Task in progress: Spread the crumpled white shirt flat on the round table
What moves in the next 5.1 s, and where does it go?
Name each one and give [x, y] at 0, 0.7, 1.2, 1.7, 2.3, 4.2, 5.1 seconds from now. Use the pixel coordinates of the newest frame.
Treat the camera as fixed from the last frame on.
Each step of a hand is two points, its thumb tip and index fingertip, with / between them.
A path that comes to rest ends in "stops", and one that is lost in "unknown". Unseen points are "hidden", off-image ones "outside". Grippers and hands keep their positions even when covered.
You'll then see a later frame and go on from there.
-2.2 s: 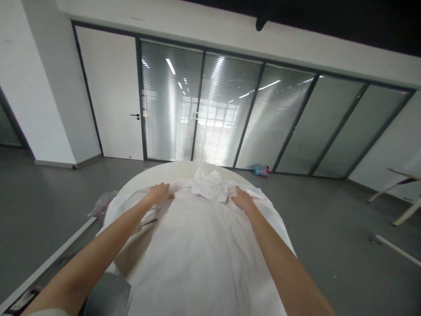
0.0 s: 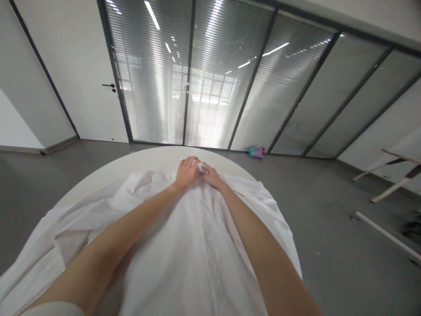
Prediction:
white long-sleeved shirt: [187, 239] [197, 245] [198, 241] [198, 245] [197, 249] [176, 229] [176, 229]
left hand: [196, 168]/[201, 163] [239, 191]/[239, 179] [241, 195]/[239, 180] unknown
right hand: [200, 171]/[201, 164] [298, 257]/[288, 255] [359, 222]/[359, 228] unknown

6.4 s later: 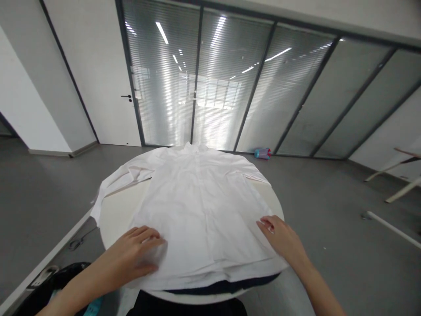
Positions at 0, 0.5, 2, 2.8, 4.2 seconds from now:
left hand: [155, 259]/[169, 244] [147, 258]/[153, 257] [104, 190]/[100, 191] [90, 162]/[86, 167] [157, 172]/[162, 169]
right hand: [258, 222]/[260, 223] [278, 227]/[281, 233] [244, 201]/[241, 202] [225, 197]/[221, 200] [217, 211]/[214, 207]

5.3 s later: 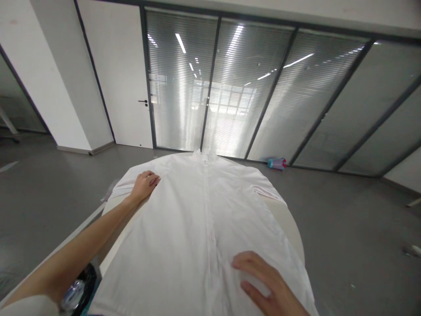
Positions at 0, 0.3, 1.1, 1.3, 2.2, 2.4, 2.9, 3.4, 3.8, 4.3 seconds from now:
white long-sleeved shirt: [204, 221] [204, 221] [204, 221] [204, 221] [204, 221] [204, 221] [205, 211] [205, 208] [207, 205] [207, 205]
left hand: [159, 180]/[160, 180] [155, 201]/[156, 194] [128, 256]/[142, 231] [131, 253]/[139, 231] [193, 175]/[190, 169] [201, 166]/[201, 161] [205, 165]/[205, 159] [206, 164]/[208, 160] [209, 165]/[210, 159] [214, 166]/[211, 159]
right hand: [240, 287]/[231, 271] [277, 262]/[275, 256] unknown

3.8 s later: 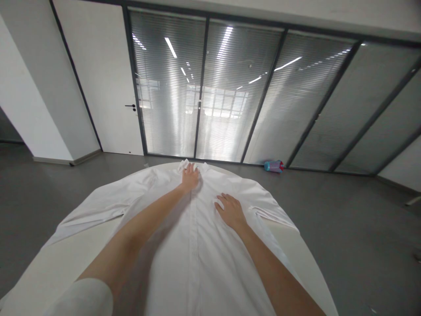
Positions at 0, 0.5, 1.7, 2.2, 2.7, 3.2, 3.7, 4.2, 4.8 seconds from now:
left hand: [198, 178]/[199, 171] [204, 180]/[200, 171] [143, 184]/[140, 177] unknown
right hand: [216, 203]/[217, 197] [216, 203]/[217, 196] [263, 195]/[271, 196] unknown

